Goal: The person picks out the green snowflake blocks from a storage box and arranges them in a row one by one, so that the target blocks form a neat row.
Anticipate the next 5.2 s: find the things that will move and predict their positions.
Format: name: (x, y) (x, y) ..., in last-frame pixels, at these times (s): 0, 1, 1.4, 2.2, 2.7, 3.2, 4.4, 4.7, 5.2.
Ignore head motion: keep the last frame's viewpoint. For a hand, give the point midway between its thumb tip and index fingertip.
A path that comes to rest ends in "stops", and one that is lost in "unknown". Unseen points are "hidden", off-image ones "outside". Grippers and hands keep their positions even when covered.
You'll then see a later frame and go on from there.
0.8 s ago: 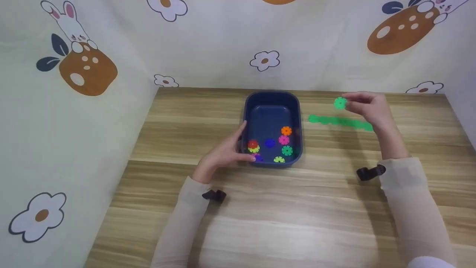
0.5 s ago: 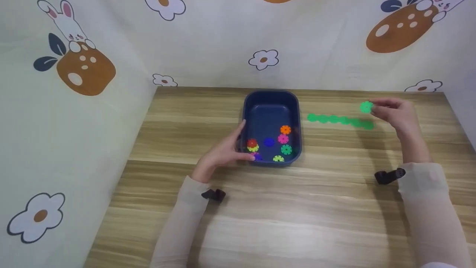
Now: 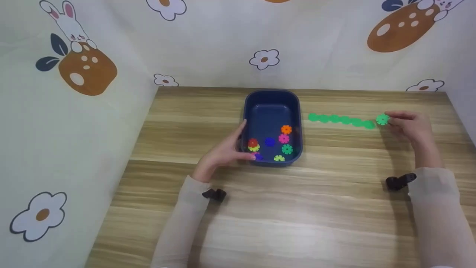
right hand: (382, 119) (383, 124) (381, 119) (359, 112) (338, 111) (314, 112) (270, 144) (270, 155) (270, 156)

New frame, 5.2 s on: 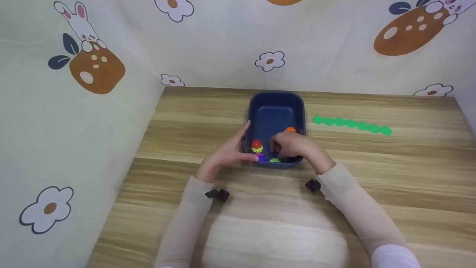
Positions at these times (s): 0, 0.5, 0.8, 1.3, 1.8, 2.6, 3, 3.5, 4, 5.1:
green snowflake block: hidden hidden hidden (262, 156) (261, 143) (285, 122) (301, 116) (326, 110) (356, 108) hidden
lime-yellow snowflake block: (275, 160) (259, 158) stops
right hand: (273, 158) (267, 163) (266, 162) (263, 157) (261, 143) (286, 121) (303, 114) (328, 109) (358, 108) unknown

